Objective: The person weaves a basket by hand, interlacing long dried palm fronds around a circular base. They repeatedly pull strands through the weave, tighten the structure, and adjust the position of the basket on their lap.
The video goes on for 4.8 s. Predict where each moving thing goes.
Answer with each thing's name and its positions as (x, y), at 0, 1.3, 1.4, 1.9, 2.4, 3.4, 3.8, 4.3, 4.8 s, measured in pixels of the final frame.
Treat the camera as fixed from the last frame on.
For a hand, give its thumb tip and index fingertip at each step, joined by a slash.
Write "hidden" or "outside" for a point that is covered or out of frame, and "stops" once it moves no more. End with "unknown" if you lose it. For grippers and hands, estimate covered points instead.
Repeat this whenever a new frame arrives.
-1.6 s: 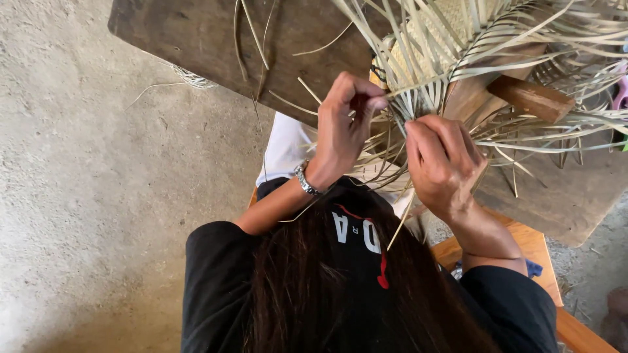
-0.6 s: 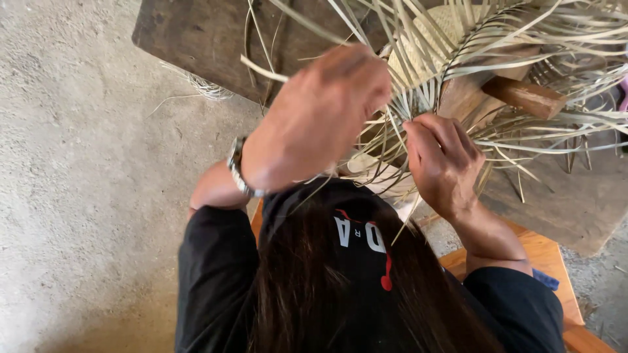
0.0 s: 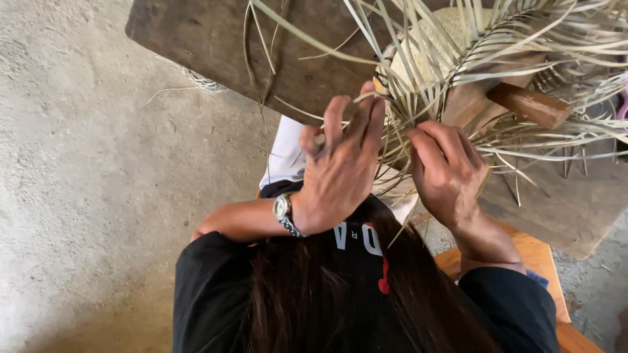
palm-frond basket on wooden mold: (451, 73) (441, 66) (441, 67) (446, 72) (444, 70) (450, 78) (451, 76) (452, 95) (466, 65)
left hand: (373, 141)/(374, 108) (387, 96)/(384, 95) (389, 94)/(386, 96) (387, 97)/(386, 101) (387, 104)/(388, 107) (380, 115)/(386, 121) (383, 113)/(382, 125) (386, 110)/(379, 125) (381, 112)/(374, 122)
right hand: (419, 131)/(408, 131) (412, 122)/(408, 127) (411, 123)/(409, 127) (415, 128)/(411, 133) (415, 127)/(411, 132) (415, 118)/(426, 112) (415, 116)/(415, 102) (413, 70)/(401, 70) (393, 100)/(381, 108)

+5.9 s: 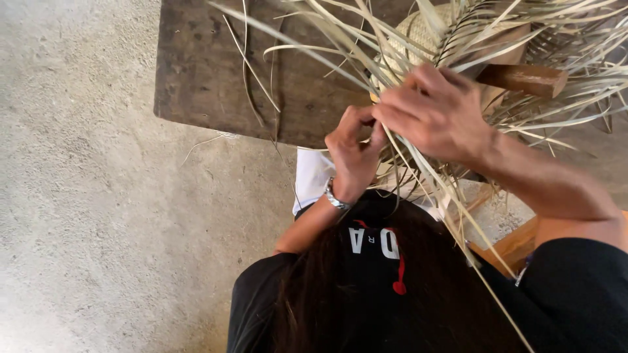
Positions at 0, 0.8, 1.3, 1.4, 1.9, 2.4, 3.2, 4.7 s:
palm-frond basket on wooden mold: (440, 57) (434, 59) (433, 62) (436, 59) (448, 59) (450, 63) (436, 69) (430, 101)
left hand: (383, 120)/(383, 115) (385, 109)/(387, 116) (385, 109)/(382, 108) (388, 104)/(385, 109) (387, 106)/(384, 104) (385, 106)/(386, 99) (381, 95)/(380, 99) (398, 95)/(389, 110)
right hand: (386, 104)/(389, 106) (397, 113)/(396, 109) (375, 69)/(389, 81) (377, 75)/(385, 76) (393, 94)/(392, 85) (385, 109)/(385, 97) (376, 63)/(385, 70) (377, 61)/(383, 61)

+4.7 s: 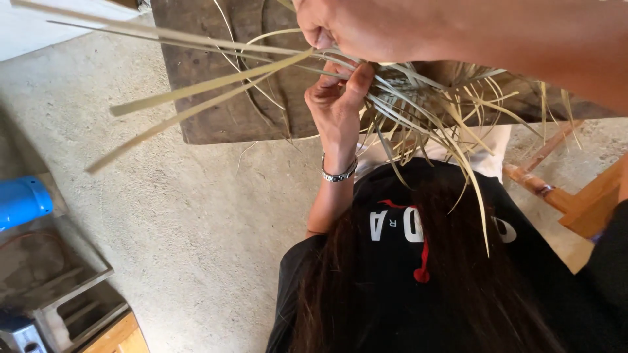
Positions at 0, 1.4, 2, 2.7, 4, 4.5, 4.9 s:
palm-frond basket on wooden mold: (407, 64) (411, 63) (418, 71) (419, 62) (419, 24) (411, 27) (407, 27)
left hand: (367, 69)/(366, 87) (364, 66)/(364, 87) (365, 70)/(362, 90) (367, 64)/(367, 85) (367, 56)/(366, 72) (365, 57)/(369, 62) (366, 59)/(371, 58)
right hand: (338, 39)/(340, 38) (371, 43)/(379, 48) (363, 47)/(371, 52) (384, 38)/(394, 60) (420, 66)/(419, 91) (402, 47)/(415, 48) (404, 52)/(417, 52)

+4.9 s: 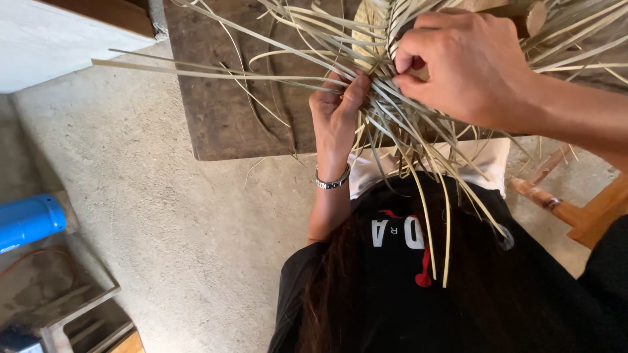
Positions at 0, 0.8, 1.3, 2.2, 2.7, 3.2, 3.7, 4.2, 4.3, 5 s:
palm-frond basket on wooden mold: (400, 49) (397, 51) (394, 46) (397, 47) (399, 42) (406, 40) (408, 33) (413, 34) (412, 35) (409, 44)
left hand: (364, 78)/(368, 77) (365, 78)/(369, 74) (359, 77)/(367, 85) (360, 82)/(368, 88) (370, 80)/(367, 86) (361, 80)/(371, 77) (368, 74)/(375, 70) (366, 70)/(368, 75) (367, 70)/(370, 75) (374, 62)/(379, 80)
right hand: (399, 71)/(411, 71) (381, 32)/(398, 48) (398, 77)/(409, 64) (417, 77)/(419, 65) (343, 51)/(345, 54) (367, 65)/(370, 64) (385, 57)/(380, 72) (361, 57)/(367, 51) (361, 58)/(365, 53) (343, 18)/(357, 36)

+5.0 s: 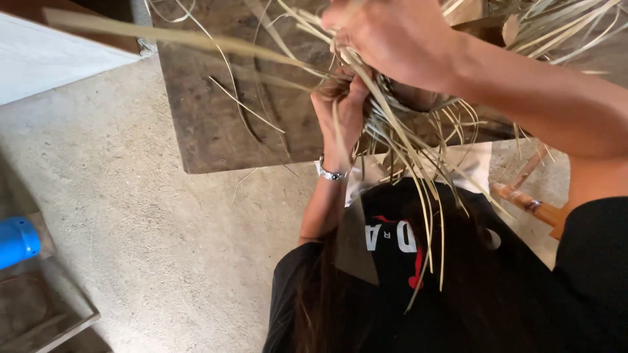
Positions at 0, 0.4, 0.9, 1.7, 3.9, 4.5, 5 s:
left hand: (364, 71)/(370, 89) (366, 73)/(367, 80) (368, 78)/(362, 81) (363, 73)/(359, 65) (371, 69)/(372, 88) stops
right hand: (334, 30)/(348, 47) (349, 49)/(352, 53) (343, 60)/(345, 56) (354, 58)/(356, 56) (363, 35)/(374, 48) (354, 60)/(357, 57) (353, 52)/(369, 59)

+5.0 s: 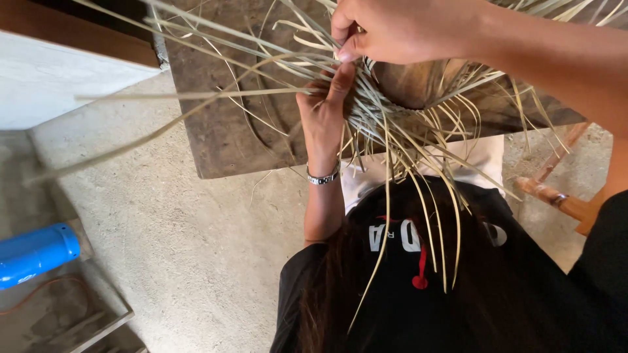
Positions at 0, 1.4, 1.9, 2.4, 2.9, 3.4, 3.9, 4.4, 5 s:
palm-frond basket on wooden mold: (379, 54) (379, 55) (379, 54) (371, 54) (369, 55) (347, 68) (366, 57) (362, 58) (364, 67)
left hand: (355, 71)/(360, 87) (360, 72)/(351, 101) (364, 92)/(367, 95) (362, 93)/(362, 111) (361, 92)/(364, 106) (361, 90)/(359, 76) (360, 92)/(357, 95) (346, 90)/(351, 106) (351, 123)/(338, 101)
right hand: (337, 57)/(353, 62) (433, 39)/(450, 49) (438, 49)/(438, 25) (387, 75)/(390, 75) (395, 91)/(405, 95) (361, 41)/(356, 58) (366, 84)/(356, 82) (359, 144)/(354, 158) (337, 176)/(343, 172)

